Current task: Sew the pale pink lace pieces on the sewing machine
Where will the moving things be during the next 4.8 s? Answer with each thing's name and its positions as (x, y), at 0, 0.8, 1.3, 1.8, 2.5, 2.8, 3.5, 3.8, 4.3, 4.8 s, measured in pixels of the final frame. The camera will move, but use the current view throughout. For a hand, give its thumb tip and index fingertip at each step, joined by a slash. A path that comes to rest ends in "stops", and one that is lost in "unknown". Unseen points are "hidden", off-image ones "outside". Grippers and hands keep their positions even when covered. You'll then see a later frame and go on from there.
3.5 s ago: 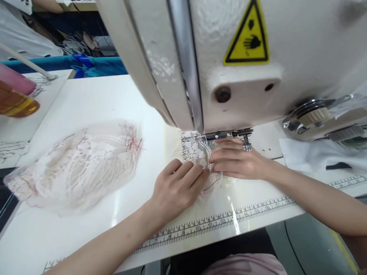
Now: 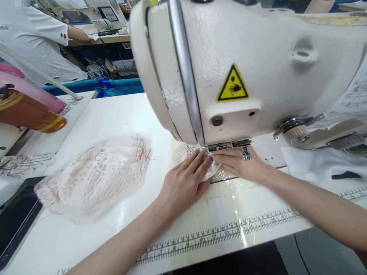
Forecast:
pale pink lace piece: (195, 154) (194, 151) (190, 149) (188, 148) (188, 148) (187, 149) (185, 149) (182, 147) (183, 147) (183, 144)
left hand: (207, 175)/(212, 158) (204, 171)/(207, 169) (201, 170)/(207, 163) (204, 170)/(208, 156) (208, 170)/(212, 157) (205, 171)/(209, 167) (201, 167)/(205, 159) (202, 167)/(207, 156) (203, 167)/(206, 156) (205, 169)/(210, 155)
right hand: (220, 157)/(213, 164) (218, 164)/(208, 167) (218, 165)/(211, 171) (220, 162)/(214, 168) (224, 155)/(215, 160) (221, 157)/(213, 162) (216, 165)/(207, 169) (218, 164)/(208, 168) (223, 161)/(208, 165) (222, 156)/(211, 157)

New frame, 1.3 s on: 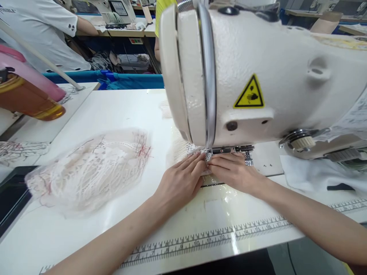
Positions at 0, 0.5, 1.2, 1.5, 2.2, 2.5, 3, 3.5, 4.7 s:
pale pink lace piece: (192, 150) (190, 148) (190, 149) (189, 150) (187, 149) (184, 147) stops
left hand: (201, 171)/(207, 165) (204, 171)/(209, 158) (208, 172)/(212, 160) (205, 173)/(208, 169) (202, 168)/(206, 160) (202, 168)/(207, 158) (203, 169)/(207, 157) (205, 171)/(211, 157) (206, 170)/(207, 155)
right hand: (217, 168)/(210, 173) (219, 165)/(213, 171) (224, 158)/(215, 162) (222, 160)/(213, 164) (216, 167)/(207, 171) (218, 166)/(207, 170) (223, 164)/(208, 167) (223, 159)/(212, 159) (213, 170)/(209, 155)

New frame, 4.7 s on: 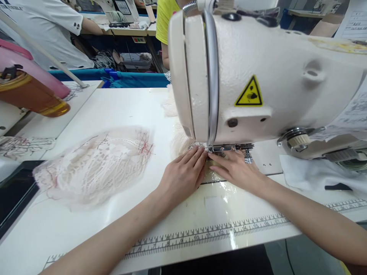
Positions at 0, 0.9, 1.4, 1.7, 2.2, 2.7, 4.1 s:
pale pink lace piece: (96, 167) (96, 167) (146, 199) (213, 212) (208, 202) (201, 178) (204, 167)
left hand: (206, 167)/(208, 153) (167, 156)/(167, 139) (151, 179)/(162, 165) (219, 221)/(222, 207) (209, 190)/(215, 170) (208, 171)/(213, 155) (208, 209)/(208, 194)
right hand: (213, 168)/(210, 154) (220, 161)/(217, 156) (221, 161)/(216, 157) (226, 163)/(216, 162) (226, 167)/(218, 175) (225, 160)/(214, 159) (230, 157)/(218, 160)

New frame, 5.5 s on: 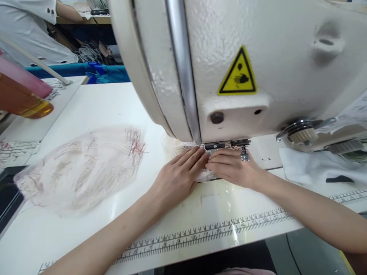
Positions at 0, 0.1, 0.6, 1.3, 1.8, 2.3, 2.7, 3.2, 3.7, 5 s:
pale pink lace piece: (198, 160) (198, 160) (199, 160) (197, 157) (194, 154) (191, 151) (190, 149) (190, 149) (190, 147) (193, 154)
left hand: (194, 170)/(208, 155) (193, 171)/(207, 156) (196, 170)/(207, 154) (202, 170)/(209, 154) (196, 171)/(207, 159) (193, 169)/(202, 155) (197, 170)/(202, 154) (200, 171)/(203, 154) (202, 170)/(205, 154) (195, 170)/(195, 175)
right hand: (216, 163)/(208, 170) (214, 163)/(207, 171) (216, 161)/(207, 170) (221, 156)/(216, 165) (216, 163)/(205, 168) (216, 163)/(206, 166) (217, 162)/(208, 166) (216, 160)/(210, 161) (217, 156)/(212, 157) (205, 178)/(204, 174)

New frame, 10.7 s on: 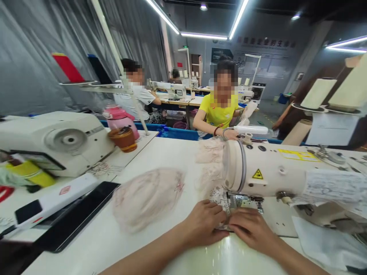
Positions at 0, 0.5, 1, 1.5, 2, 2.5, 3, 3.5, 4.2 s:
pale pink lace piece: (220, 200) (218, 200) (217, 202) (218, 201) (219, 199) (229, 202) (228, 199) (227, 200) (224, 198)
left hand: (229, 235)/(222, 223) (228, 228)/(220, 227) (227, 230)/(219, 230) (228, 231)/(218, 231) (231, 232)/(222, 227) (239, 227)/(231, 227) (232, 219)/(230, 221) (230, 220)/(226, 223) (229, 222)/(234, 205)
right hand: (232, 224)/(229, 228) (231, 225)/(228, 230) (235, 226)/(229, 231) (234, 225)/(231, 232) (233, 224)/(231, 228) (236, 220)/(233, 220) (237, 222)/(235, 222) (236, 225)/(236, 223) (235, 222)/(231, 225)

